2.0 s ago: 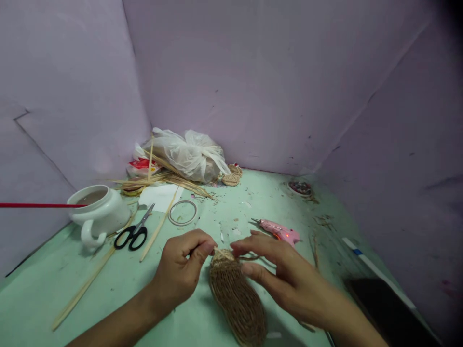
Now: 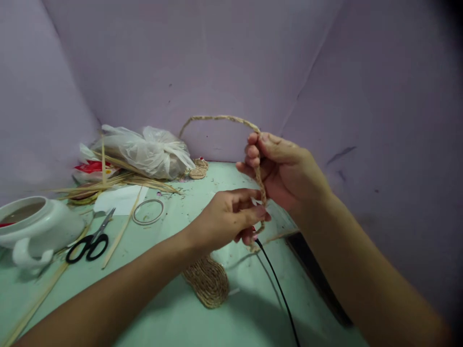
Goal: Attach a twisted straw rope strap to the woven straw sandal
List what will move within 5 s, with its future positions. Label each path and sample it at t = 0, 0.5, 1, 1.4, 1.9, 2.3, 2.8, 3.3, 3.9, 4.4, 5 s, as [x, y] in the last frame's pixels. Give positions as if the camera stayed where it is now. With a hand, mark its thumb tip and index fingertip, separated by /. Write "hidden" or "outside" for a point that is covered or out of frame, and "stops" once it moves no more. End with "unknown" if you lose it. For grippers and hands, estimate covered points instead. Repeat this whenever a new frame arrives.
long twisted straw rope: [259, 173] [291, 134] [206, 181] [188, 205] [191, 199] [207, 216] [189, 220] [185, 227] [181, 203] [184, 202] [186, 205]
left hand: [264, 210]/[265, 202] [240, 206]/[234, 216] [162, 216]/[162, 221] [177, 215]/[175, 223] [174, 212]/[173, 223] [182, 227]/[187, 229] [181, 210]/[185, 220] [181, 231]/[181, 237] [116, 208]/[110, 214] unknown
right hand: [258, 136]/[256, 141] [399, 26]/outside unknown

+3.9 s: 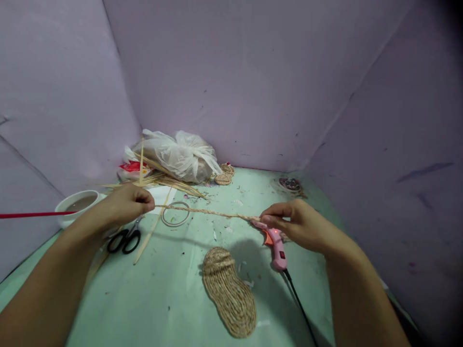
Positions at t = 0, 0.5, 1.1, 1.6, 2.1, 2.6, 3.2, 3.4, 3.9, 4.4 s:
long twisted straw rope: [213, 213] [215, 210] [217, 215] [215, 208] [244, 285] [236, 215] [226, 217] [287, 241] [293, 258] [281, 242]
right hand: [263, 219]/[263, 231] [255, 218]/[252, 223] [238, 215]/[237, 222] [245, 200]/[240, 200] [227, 217]/[217, 209] [276, 216]/[270, 212] [267, 193]/[258, 190] [216, 223]/[209, 226] [245, 218]/[241, 225] [229, 229]/[227, 241]

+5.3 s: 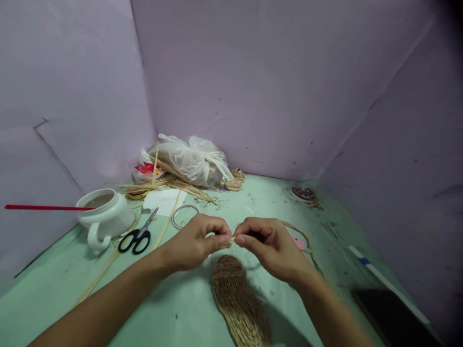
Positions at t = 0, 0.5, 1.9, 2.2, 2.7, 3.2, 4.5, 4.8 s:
short twisted straw rope strap: [232, 239] [230, 229] [223, 227] [226, 234] [222, 237] [219, 222] [220, 231] [220, 231]
left hand: [232, 240]/[225, 250] [226, 224]/[228, 229] [221, 219]/[215, 231] [220, 225]/[216, 236] [223, 224]/[217, 231] [212, 207]/[212, 212] [223, 220]/[216, 225] [217, 214]/[212, 219]
right hand: [235, 238]/[235, 246] [237, 229]/[239, 237] [230, 234]/[230, 244] [233, 234]/[229, 234] [232, 243]/[226, 243] [224, 233]/[225, 240] [225, 240]/[223, 254] [228, 244]/[226, 256]

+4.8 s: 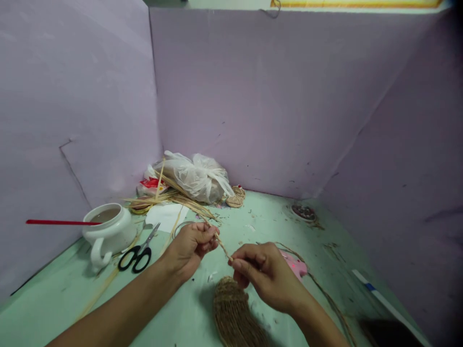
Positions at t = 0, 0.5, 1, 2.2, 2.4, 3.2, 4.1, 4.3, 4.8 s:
short twisted straw rope strap: [224, 250] [227, 248] [227, 247] [249, 277] [234, 273] [234, 279] [235, 282] [236, 281] [239, 300]
left hand: [221, 233]/[216, 237] [218, 229]/[210, 232] [222, 228]/[216, 235] [238, 307]/[248, 316] [225, 314]/[226, 324] [221, 310]/[221, 315] [220, 310]/[218, 317] [220, 309]/[217, 319] [217, 307]/[215, 309]
right hand: [232, 263]/[230, 276] [239, 264]/[239, 275] [232, 261]/[232, 275] [276, 280]/[278, 298] [256, 278]/[250, 283] [257, 286]/[253, 288] [257, 287]/[255, 290] [259, 290]/[256, 291] [269, 305]/[264, 313]

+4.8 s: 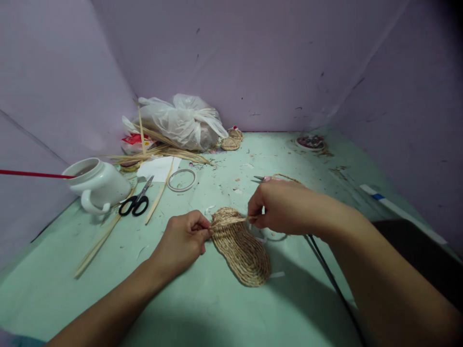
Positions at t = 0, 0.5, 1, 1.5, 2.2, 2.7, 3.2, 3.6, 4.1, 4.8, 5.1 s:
woven straw sandal: [241, 248] [241, 248] [241, 248] [241, 248] [241, 248] [241, 248] [241, 245] [234, 248] [221, 235] [225, 232] [215, 239]
short twisted straw rope strap: [231, 222] [233, 226] [232, 221] [231, 220] [213, 233] [249, 245] [242, 247] [234, 252] [221, 258] [228, 255] [230, 244]
left hand: [211, 230]/[210, 232] [210, 233]/[211, 236] [207, 233]/[207, 239] [210, 234]/[206, 239] [209, 236]/[211, 248] [200, 250]/[207, 253] [216, 239]/[215, 240] [216, 237]/[213, 236] [212, 242]/[212, 240] [212, 247]/[219, 250] [204, 224]/[206, 228]
right hand: [261, 220]/[256, 227] [256, 232]/[256, 223] [255, 222]/[255, 221] [256, 221]/[256, 220] [218, 238]/[211, 247] [250, 237]/[255, 246] [241, 244]/[249, 254] [235, 245]/[240, 259] [228, 249]/[226, 259] [230, 251]/[232, 259] [236, 241]/[236, 249]

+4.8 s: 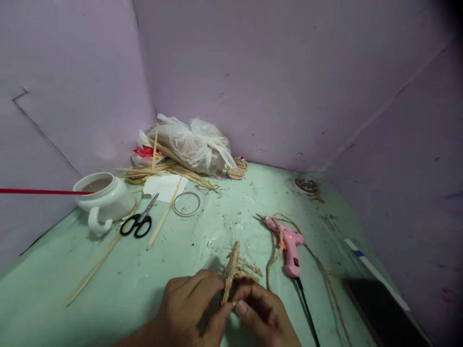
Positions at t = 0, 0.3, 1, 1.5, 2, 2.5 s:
woven straw sandal: [231, 278] [222, 284] [227, 293] [230, 297] stops
short twisted straw rope strap: [234, 305] [237, 294] [224, 265] [269, 241] [251, 251] [239, 260]
left hand: [222, 298]/[228, 301] [216, 270]/[215, 272] [216, 276]/[211, 286] [204, 239]/[205, 240] [246, 256]/[241, 263] [228, 252]/[231, 263]
right hand: [238, 303]/[235, 308] [244, 293]/[241, 299] [235, 275]/[223, 266] [271, 244]/[271, 242] [257, 255]/[255, 257] [249, 264]/[250, 283]

